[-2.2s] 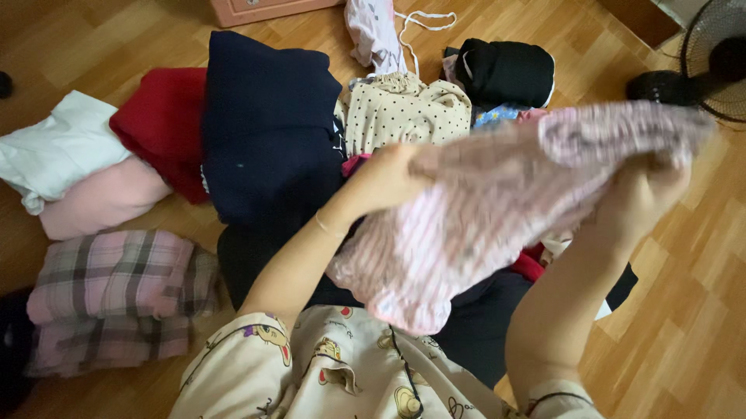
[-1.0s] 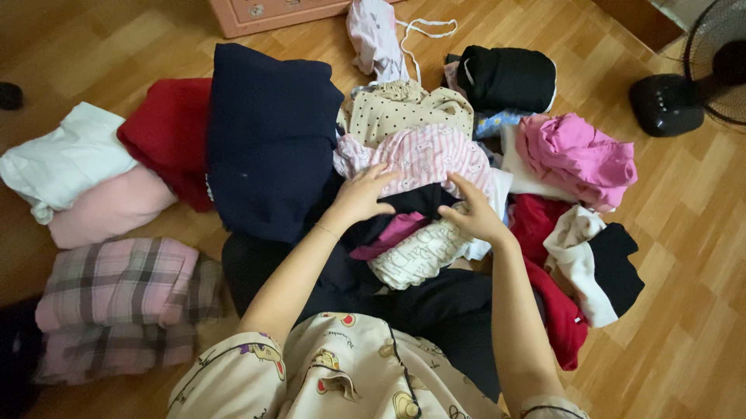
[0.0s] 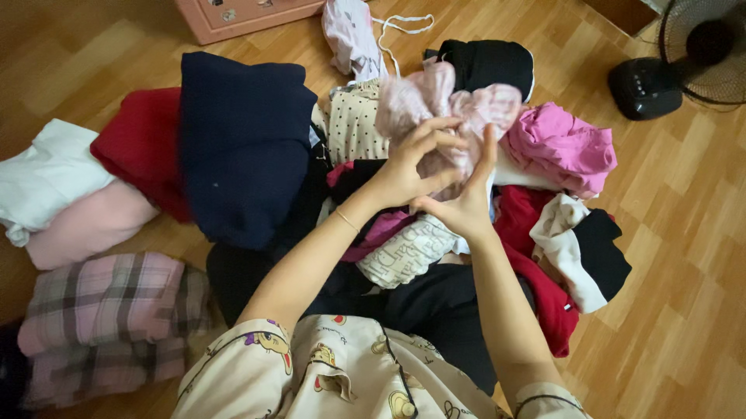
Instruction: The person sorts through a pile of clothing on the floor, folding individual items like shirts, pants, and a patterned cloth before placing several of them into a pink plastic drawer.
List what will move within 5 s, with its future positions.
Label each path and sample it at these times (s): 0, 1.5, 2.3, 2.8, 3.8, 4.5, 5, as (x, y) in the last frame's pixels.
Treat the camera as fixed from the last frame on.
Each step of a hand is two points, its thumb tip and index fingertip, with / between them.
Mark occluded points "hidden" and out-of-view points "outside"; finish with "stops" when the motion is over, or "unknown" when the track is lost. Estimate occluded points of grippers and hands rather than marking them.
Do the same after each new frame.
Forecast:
pale pink striped garment: (449, 116) (554, 232) (570, 279) stops
cream patterned cloth: (408, 250) (408, 250) (407, 247) (409, 240) (448, 198) (581, 218) (582, 223)
pink folded shirt: (382, 232) (382, 232) (382, 232) (382, 232) (382, 232) (443, 202) (386, 224)
left hand: (451, 177)/(458, 150) (499, 263)/(514, 231) (387, 225)/(375, 173) (412, 282)/(420, 219) (442, 249)/(445, 193) (437, 221)/(443, 203) (509, 275)/(524, 249)
right hand: (423, 195)/(485, 134) (553, 233)/(576, 221) (431, 263)/(433, 206) (448, 256)/(448, 234) (509, 234)/(487, 212) (616, 268)/(597, 226) (577, 252)/(610, 273)

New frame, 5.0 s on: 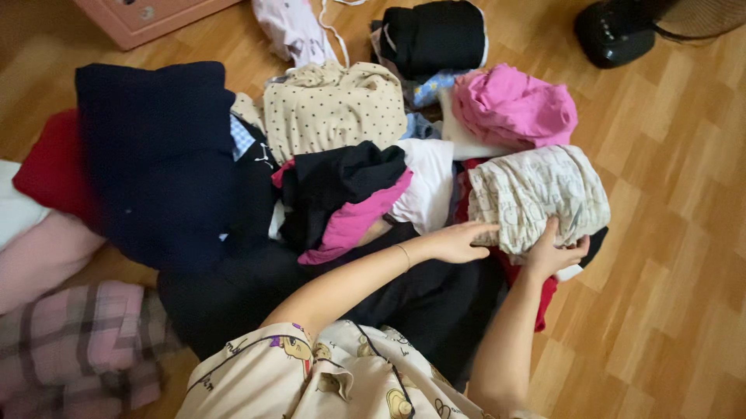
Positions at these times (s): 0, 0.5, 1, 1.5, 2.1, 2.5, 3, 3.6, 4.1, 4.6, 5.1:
cream patterned cloth: (539, 198) (478, 217) stops
white folded garment: (425, 184) (425, 184) (418, 187) (445, 185) (565, 195) (556, 181) (562, 188) stops
pink folded shirt: (356, 219) (388, 198) (353, 207) (366, 212) (346, 213) (346, 213) (346, 213) (350, 226) (343, 220) (347, 216) (381, 236)
left hand: (485, 254)/(498, 225) (374, 223)/(382, 189) (345, 203)/(346, 176) (369, 206)/(366, 180) (470, 266)/(485, 240) (425, 209)/(429, 182) (313, 187)/(305, 163) (335, 207)/(315, 177) (330, 218)/(349, 196) (328, 224)/(349, 201) (345, 244)/(362, 223)
right hand: (553, 220)/(587, 236) (488, 208)/(505, 195) (412, 198)/(433, 178) (470, 188)/(467, 170) (568, 208)/(609, 191) (497, 184)/(520, 163) (364, 181)/(371, 146) (363, 219)/(358, 197) (376, 158)/(375, 137) (398, 222)/(382, 196) (446, 230)/(418, 203)

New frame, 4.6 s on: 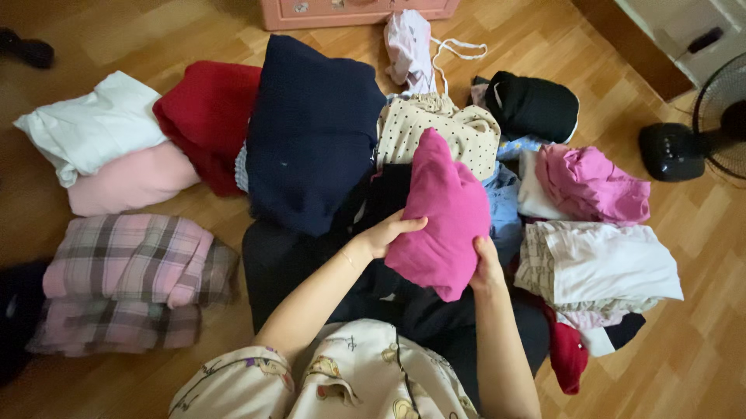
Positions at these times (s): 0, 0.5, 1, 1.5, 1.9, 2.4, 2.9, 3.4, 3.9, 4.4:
pink folded shirt: (441, 219) (462, 248) (449, 243) (421, 194) (323, 122) stops
black garment: (390, 196) (390, 196) (390, 196) (390, 196) (390, 196) (390, 196) (450, 218) (457, 260) (518, 216) (481, 229)
left hand: (425, 220)/(438, 208) (432, 243)/(442, 232) (423, 228)/(441, 234) (396, 176)/(388, 142) (281, 113)/(254, 75) (410, 208)/(417, 184) (427, 240)/(422, 210) (438, 241)/(451, 242) (412, 213)/(419, 201) (446, 228)/(454, 210)
right hand: (482, 241)/(461, 215) (520, 262)/(492, 232) (500, 251)/(478, 234) (471, 201)/(449, 186) (357, 124)/(388, 103) (455, 180)/(462, 171) (470, 237)/(476, 228) (473, 270)/(461, 245) (524, 254)/(525, 225) (512, 249)/(497, 243)

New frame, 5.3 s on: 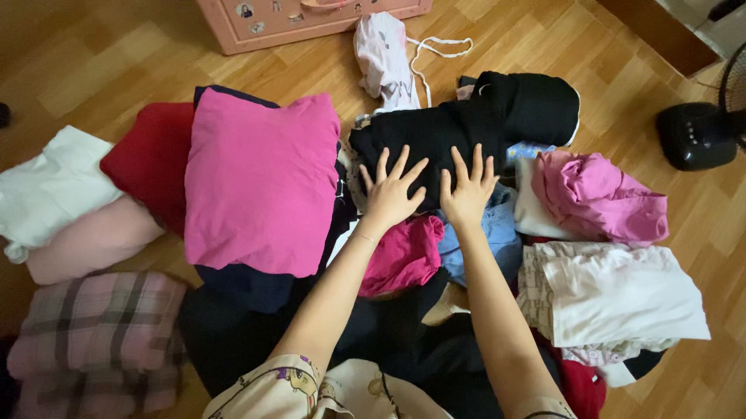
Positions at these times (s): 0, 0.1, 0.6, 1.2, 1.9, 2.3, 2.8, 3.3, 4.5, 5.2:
black garment: (425, 149) (425, 150) (437, 209) stops
hot pink garment: (403, 254) (403, 254) (408, 258) (501, 296) (585, 322) (527, 314) (536, 310) (513, 374) (621, 229) (632, 210)
left hand: (424, 192)/(427, 160) (424, 191)/(427, 159) (398, 270)/(400, 241) (449, 280)/(450, 248) (461, 234)/(470, 214) (478, 221)/(480, 183) (433, 256)/(471, 199) (478, 230)/(476, 218) (485, 273)/(492, 246) (483, 302)/(489, 286)
right hand: (444, 173)/(455, 149) (445, 172)/(455, 149) (459, 236)/(462, 233) (534, 255)/(521, 221) (642, 260)/(622, 213) (633, 205)/(622, 199) (599, 206)/(590, 178) (633, 403)/(611, 392) (663, 245)/(647, 207) (584, 206)/(610, 193)

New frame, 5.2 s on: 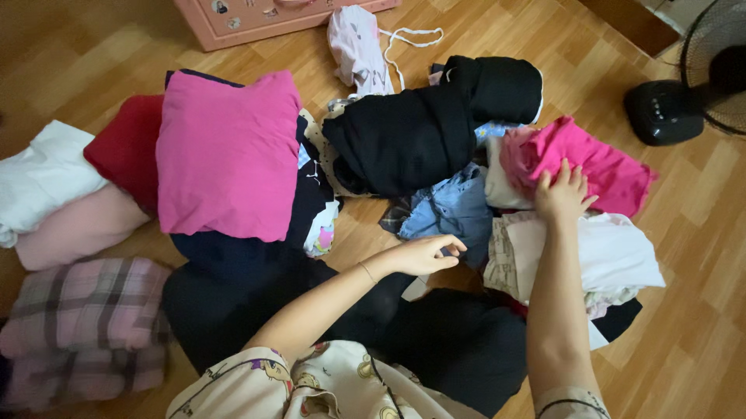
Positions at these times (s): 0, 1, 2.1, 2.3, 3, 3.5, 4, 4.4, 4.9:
hot pink garment: (589, 165) (585, 185) stops
blue denim garment: (452, 209) (472, 224) (418, 235) (419, 248) (514, 172) (415, 185) (427, 267) (471, 270) (281, 153)
left hand: (456, 263)/(462, 250) (407, 239)/(404, 219) (426, 222)/(425, 202) (439, 250)/(449, 224) (434, 243)/(447, 178) (408, 147)/(421, 132) (432, 242)/(454, 206) (441, 272)/(448, 220) (234, 150)/(260, 143)
right hand: (550, 170)/(573, 157) (517, 214)/(501, 201) (428, 235)/(459, 188) (439, 226)/(452, 183) (582, 142)/(575, 104) (497, 245)/(495, 194) (464, 249)/(463, 186) (512, 232)/(496, 197) (357, 133)/(353, 93)

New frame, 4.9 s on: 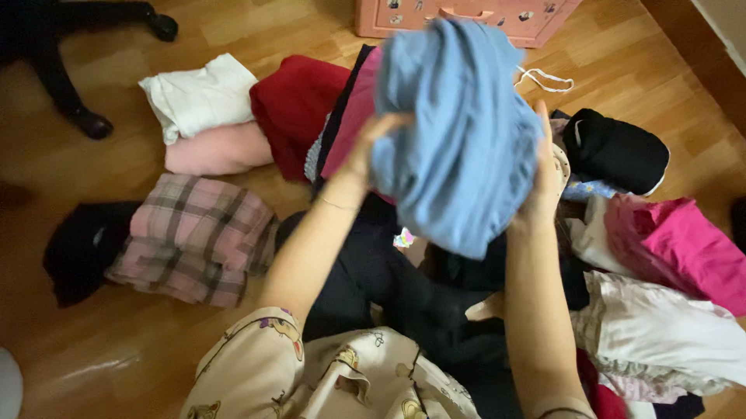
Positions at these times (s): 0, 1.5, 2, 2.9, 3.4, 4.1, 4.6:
black garment: (478, 265) (500, 230) (494, 241) (636, 176) (647, 179) (490, 210) (497, 217)
blue denim garment: (457, 134) (296, 94) stops
left hand: (396, 117)/(415, 120) (510, 183)/(511, 162) (502, 230)/(491, 210) (527, 221)/(525, 190) (510, 126)/(530, 108) (487, 181)/(506, 179) (465, 171)/(481, 166)
right hand: (537, 141)/(536, 105) (579, 223)/(584, 209) (527, 243)/(549, 224) outside outside (467, 257)/(495, 215) (524, 289)/(539, 273)

